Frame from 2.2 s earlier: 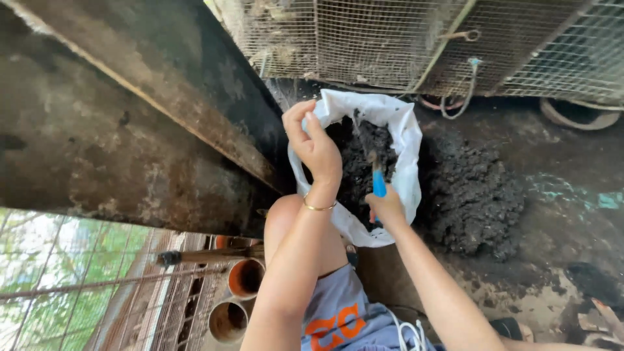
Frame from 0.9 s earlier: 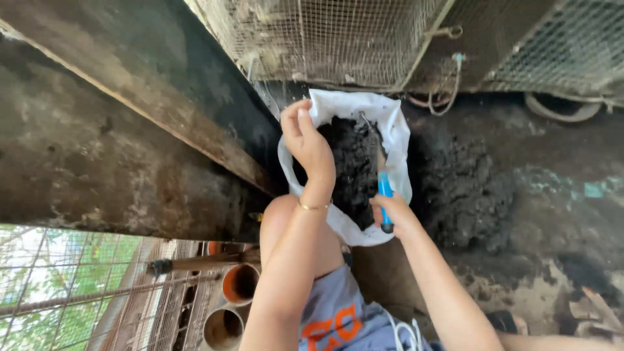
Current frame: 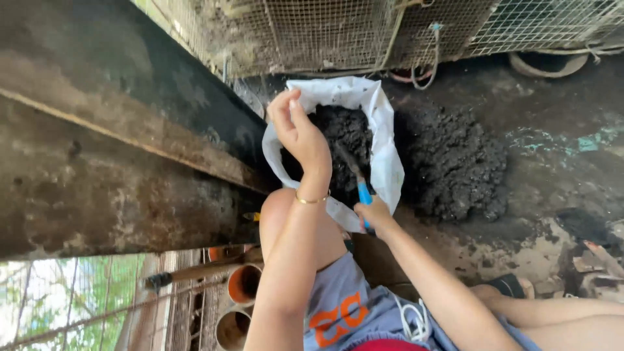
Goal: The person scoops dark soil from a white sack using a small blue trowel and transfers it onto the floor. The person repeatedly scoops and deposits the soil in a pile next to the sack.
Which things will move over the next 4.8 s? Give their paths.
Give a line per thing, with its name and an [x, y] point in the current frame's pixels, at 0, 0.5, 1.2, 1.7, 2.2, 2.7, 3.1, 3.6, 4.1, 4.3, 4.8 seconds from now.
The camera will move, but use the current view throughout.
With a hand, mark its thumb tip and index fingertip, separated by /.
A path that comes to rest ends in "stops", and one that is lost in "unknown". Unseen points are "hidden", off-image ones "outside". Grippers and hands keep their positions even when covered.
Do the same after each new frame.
small trowel with blue handle: [359, 178] [494, 182] [534, 225] [506, 227] [526, 260] [489, 236] [505, 233] [499, 228] [552, 248] [528, 246] [502, 214]
left hand: [290, 100]/[300, 92] [360, 89]/[370, 86] [404, 81]/[412, 84] [423, 84]/[433, 85] [409, 92]/[419, 93] [416, 100]/[426, 101] [413, 94]/[424, 96] [407, 95]/[416, 95] [436, 99]/[447, 102] [427, 101]/[436, 103] [410, 92]/[419, 92]
right hand: [357, 210]/[360, 213] [473, 196]/[480, 202] [508, 244]/[509, 250] [507, 255]/[513, 255] [500, 275]/[495, 276] [462, 250]/[463, 252] [482, 254]/[488, 255] [491, 254]/[503, 252] [522, 258]/[527, 264] [497, 254]/[499, 259] [484, 233]/[484, 238]

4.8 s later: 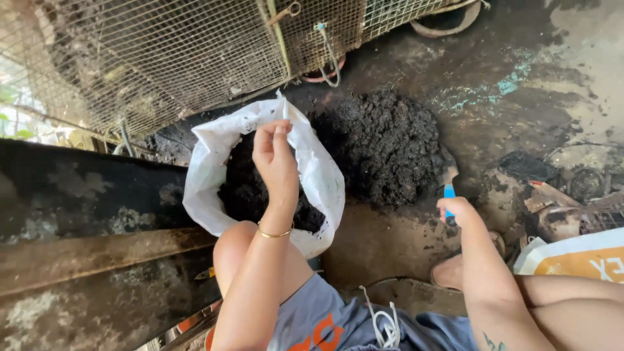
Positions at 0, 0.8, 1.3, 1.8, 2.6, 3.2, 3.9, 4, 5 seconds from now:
small trowel with blue handle: [449, 181] [421, 141] [283, 207] [297, 195] [438, 199] [435, 196] [492, 194] [488, 204] [496, 195]
left hand: [279, 129]/[289, 125] [187, 169]/[196, 161] [139, 203]/[145, 193] [158, 190]/[167, 181] [275, 130]/[286, 125] [269, 137]/[280, 132] [276, 139]/[287, 134] stops
right hand: [438, 205]/[440, 210] [407, 172]/[419, 175] [295, 230]/[306, 221] [306, 224]/[316, 216] [425, 221]/[443, 218] [455, 217]/[458, 209] [476, 207]/[487, 210] [461, 215]/[480, 221] [473, 215]/[484, 215]

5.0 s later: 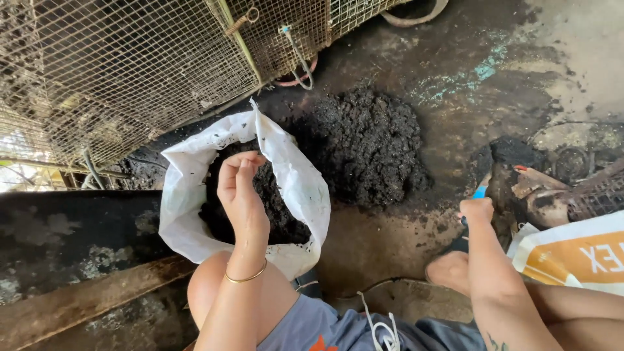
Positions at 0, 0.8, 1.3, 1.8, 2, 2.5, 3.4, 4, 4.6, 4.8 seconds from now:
small trowel with blue handle: [483, 186] [445, 209] [412, 210] [412, 191] [372, 170] [254, 227] [360, 155] [423, 185] [425, 184] [417, 198]
left hand: [245, 161]/[256, 157] [238, 170]/[251, 165] [238, 160]/[248, 155] [191, 178]/[201, 170] [146, 206]/[154, 197] [182, 238]/[179, 247] [221, 255]/[217, 261] [325, 185]/[307, 198] [322, 185]/[310, 195] [321, 187]/[315, 187]
right hand: [462, 208]/[473, 207] [422, 228]/[424, 230] [405, 231]/[410, 231] [410, 219]/[414, 217] [374, 213]/[376, 207] [276, 256]/[283, 239] [353, 188]/[359, 183] [409, 204]/[428, 194] [423, 204]/[441, 198] [411, 226]/[427, 220]

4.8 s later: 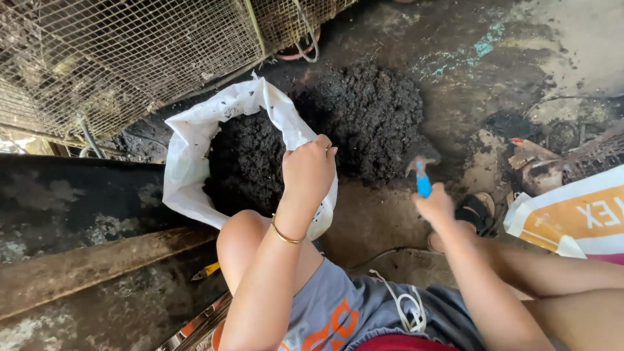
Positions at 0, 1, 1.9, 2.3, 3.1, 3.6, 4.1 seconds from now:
small trowel with blue handle: [420, 170] [437, 164] [456, 148] [434, 166] [494, 153] [440, 162] [478, 174]
left hand: [334, 151]/[328, 151] [338, 153]/[326, 148] [338, 166]/[326, 160] [345, 164]/[333, 156] [327, 169]/[316, 166] [341, 170]/[329, 164] [330, 177]/[319, 169]
right hand: [415, 196]/[430, 191] [461, 172]/[458, 163] [444, 160]/[450, 164] [446, 186]/[449, 175] [494, 168]/[502, 173] [447, 191]/[452, 182] [453, 204]/[469, 198]

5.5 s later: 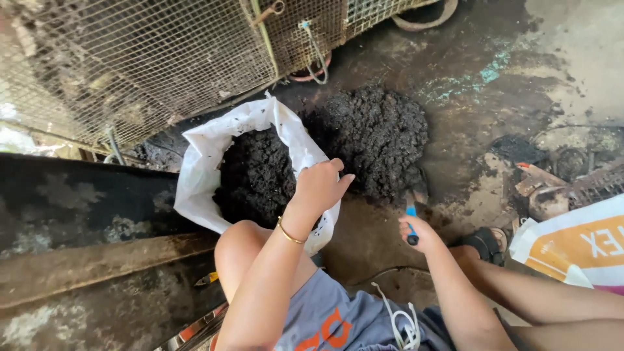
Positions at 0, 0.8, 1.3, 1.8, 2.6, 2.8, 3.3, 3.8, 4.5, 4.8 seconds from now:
small trowel with blue handle: [410, 202] [344, 148] [267, 181] [275, 180] [263, 176] [274, 186] [277, 198] [280, 202] [433, 172] [423, 187]
left hand: [351, 178]/[341, 171] [222, 195]/[217, 194] [186, 197]/[181, 190] [186, 186]/[188, 180] [187, 175]/[189, 169] [171, 175]/[170, 165] [154, 188]/[156, 178] [158, 182]/[174, 175] [243, 143]/[259, 144] [264, 136]/[277, 138]
right hand: [398, 220]/[401, 221] [346, 189]/[346, 179] [277, 205]/[282, 189] [281, 203]/[289, 190] [272, 200]/[277, 172] [280, 209]/[288, 207] [285, 219]/[296, 218] [286, 226]/[296, 218] [417, 188]/[429, 189] [411, 200]/[420, 204]

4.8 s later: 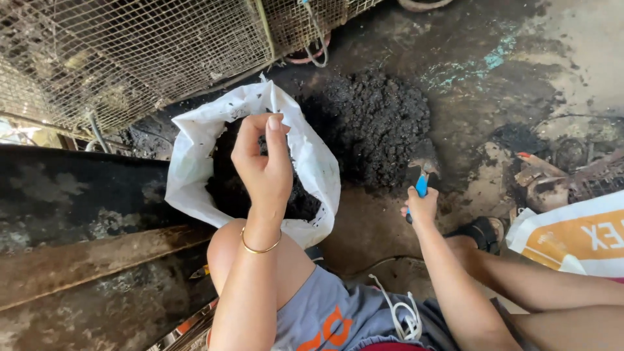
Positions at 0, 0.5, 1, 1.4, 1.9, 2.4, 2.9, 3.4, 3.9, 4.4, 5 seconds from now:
small trowel with blue handle: [424, 174] [390, 170] [376, 209] [407, 205] [432, 163] [409, 148] [405, 140] [386, 137] [388, 129] [392, 165] [374, 147]
left hand: [269, 118]/[282, 121] [249, 131]/[266, 133] [257, 136]/[273, 144] [269, 136]/[283, 149] [432, 182]/[431, 204] [418, 180]/[405, 174] [406, 153]/[395, 154] [387, 151]/[374, 153] [393, 140]/[381, 142] [395, 178]/[383, 182] [380, 162]/[360, 153]
right hand: [411, 187]/[420, 191] [385, 201]/[396, 194] [386, 227]/[394, 215] [418, 220]/[427, 211] [439, 194]/[443, 183] [528, 220]/[519, 181] [553, 219]/[541, 177] [556, 238]/[538, 192] [559, 214]/[541, 174] [561, 237]/[542, 187] [558, 248]/[537, 195]

